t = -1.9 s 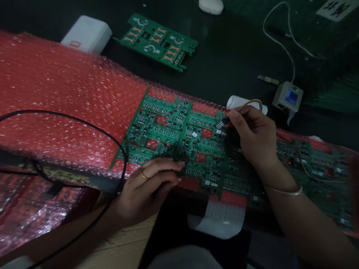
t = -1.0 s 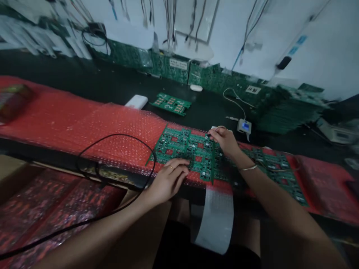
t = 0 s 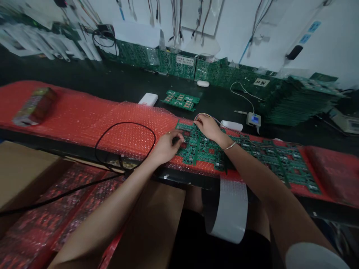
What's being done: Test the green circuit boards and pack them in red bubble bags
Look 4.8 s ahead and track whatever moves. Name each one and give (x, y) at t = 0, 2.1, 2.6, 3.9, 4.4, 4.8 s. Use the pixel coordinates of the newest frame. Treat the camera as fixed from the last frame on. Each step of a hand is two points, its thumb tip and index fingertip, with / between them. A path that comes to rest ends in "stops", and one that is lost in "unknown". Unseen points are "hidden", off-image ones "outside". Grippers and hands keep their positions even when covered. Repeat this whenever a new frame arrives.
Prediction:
thin test cable with connector: (212, 117) (218, 125) (219, 127) (237, 142) (228, 141) (226, 143)
right hand: (194, 121)/(194, 123) (195, 121)/(194, 123) (195, 121)/(194, 123) (199, 132)/(199, 135) (196, 135)/(198, 139) (190, 143)/(191, 145)

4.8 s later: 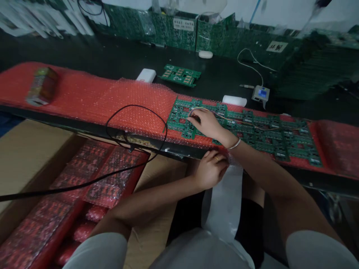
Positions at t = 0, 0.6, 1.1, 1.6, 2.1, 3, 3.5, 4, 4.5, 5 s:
thin test cable with connector: (224, 117) (223, 121) (225, 119) (224, 120) (225, 120) (224, 121) (224, 119) (214, 109) stops
left hand: (228, 166)/(229, 167) (191, 144)/(193, 147) (228, 164)/(229, 164) (229, 167)/(230, 162) (228, 166)/(228, 166) (184, 131)/(186, 134) (189, 140)/(190, 135) (190, 144)/(191, 135) (232, 170)/(232, 167) (231, 166)/(232, 166)
right hand: (186, 118)/(189, 120) (185, 119)/(187, 121) (185, 118)/(187, 120) (185, 119)/(187, 121) (185, 118)/(188, 120) (188, 115)/(192, 119) (186, 113)/(189, 116) (178, 114)/(175, 116) stops

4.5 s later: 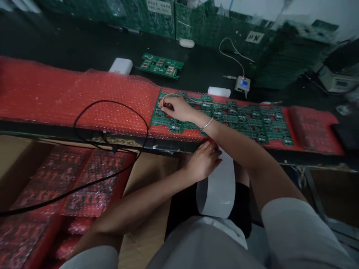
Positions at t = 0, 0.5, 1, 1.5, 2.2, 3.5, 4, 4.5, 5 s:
thin test cable with connector: (196, 103) (195, 102) (195, 102) (212, 87) (216, 91) (245, 42) (220, 72) stops
left hand: (221, 159)/(220, 156) (220, 155)/(221, 155) (219, 156)/(220, 156) (217, 153)/(220, 156) (161, 102)/(160, 105) (164, 110)/(163, 105) (203, 117)/(199, 105) (308, 146)/(301, 132) (299, 145)/(303, 133)
right hand: (162, 107)/(160, 110) (161, 107)/(159, 109) (161, 106)/(159, 109) (196, 95)/(195, 97) (203, 101)/(201, 102) (211, 6)/outside (278, 100)/(279, 99) (307, 129)/(315, 124) (314, 152)/(313, 127)

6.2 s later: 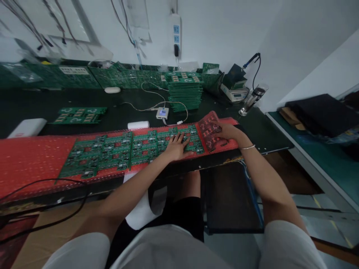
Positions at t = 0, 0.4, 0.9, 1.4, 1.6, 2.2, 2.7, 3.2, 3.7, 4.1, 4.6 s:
red bubble wrap bundle: (212, 132) (198, 131) (191, 139) (189, 137) (187, 136) (171, 134) (162, 145) (163, 141) (157, 141) (134, 145) (137, 150)
left hand: (191, 152)/(189, 138) (191, 150)/(191, 138) (182, 152)/(181, 139) (169, 155)/(169, 141) (165, 155)/(166, 141) (159, 158)/(155, 138) (143, 170)/(146, 147) (144, 168)/(146, 147) (137, 167)/(138, 147) (125, 175)/(123, 146) (123, 174)/(119, 152)
right hand: (214, 136)/(212, 122) (191, 140)/(188, 126) (189, 137)/(197, 125) (188, 136)/(186, 124) (186, 137)/(183, 125) (160, 140)/(159, 124) (154, 139)/(162, 128) (158, 140)/(160, 122) (148, 140)/(150, 130) (114, 153)/(116, 130) (133, 145)/(139, 137)

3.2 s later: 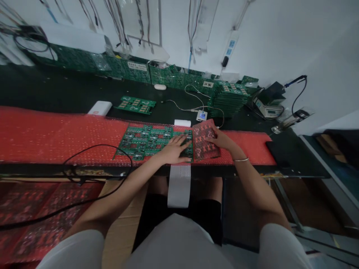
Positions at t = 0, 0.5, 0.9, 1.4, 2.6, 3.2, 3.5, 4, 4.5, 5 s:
red bubble wrap bundle: (205, 140) (201, 140) (182, 139) (181, 144) (202, 140) (179, 144) (185, 144) (182, 141) (167, 140) (150, 147)
green circuit board panel: (134, 142) (134, 142) (134, 142) (134, 142) (158, 145) (150, 145) (147, 147) (147, 147) (147, 147) hidden
green circuit board panel: (159, 142) (159, 142) (159, 142) (159, 142) (186, 146) hidden hidden hidden hidden hidden
left hand: (190, 161)/(191, 143) (182, 159)/(182, 141) (172, 164)/(171, 138) (174, 163)/(171, 142) (185, 158)/(188, 147) (166, 164)/(163, 138) (179, 162)/(177, 145) (161, 155)/(162, 142) (147, 142)/(147, 136) (133, 143)/(138, 141)
right hand: (206, 139)/(207, 123) (199, 138)/(198, 129) (170, 142)/(172, 123) (184, 139)/(186, 133) (197, 133)/(197, 128) (168, 140)/(171, 127) (188, 140)/(192, 131) (182, 136)/(181, 125) (153, 137)/(161, 127) (140, 136)/(147, 125)

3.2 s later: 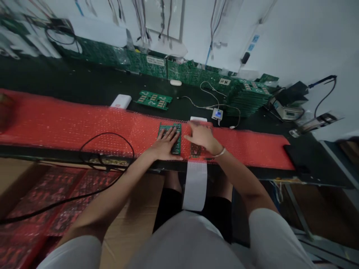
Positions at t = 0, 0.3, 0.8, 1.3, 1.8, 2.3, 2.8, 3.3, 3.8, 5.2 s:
red bubble wrap bundle: (196, 140) (201, 140) (199, 137) (186, 135) (169, 141) (175, 135) (180, 128) (203, 121) (202, 156) hidden
left hand: (183, 159)/(179, 133) (197, 157)/(194, 141) (178, 149)/(178, 137) (165, 136)/(164, 130) (155, 136)/(157, 135) (166, 148)/(155, 129) (167, 135)/(163, 123) (171, 133)/(176, 129) (211, 201)/(191, 145) unknown
right hand: (186, 136)/(189, 123) (205, 136)/(209, 128) (201, 132)/(199, 121) (173, 131)/(180, 123) (162, 130)/(167, 120) (173, 134)/(175, 130) (179, 142)/(181, 133) (205, 125)/(207, 120) (183, 216)/(177, 184) (173, 205)/(171, 194)

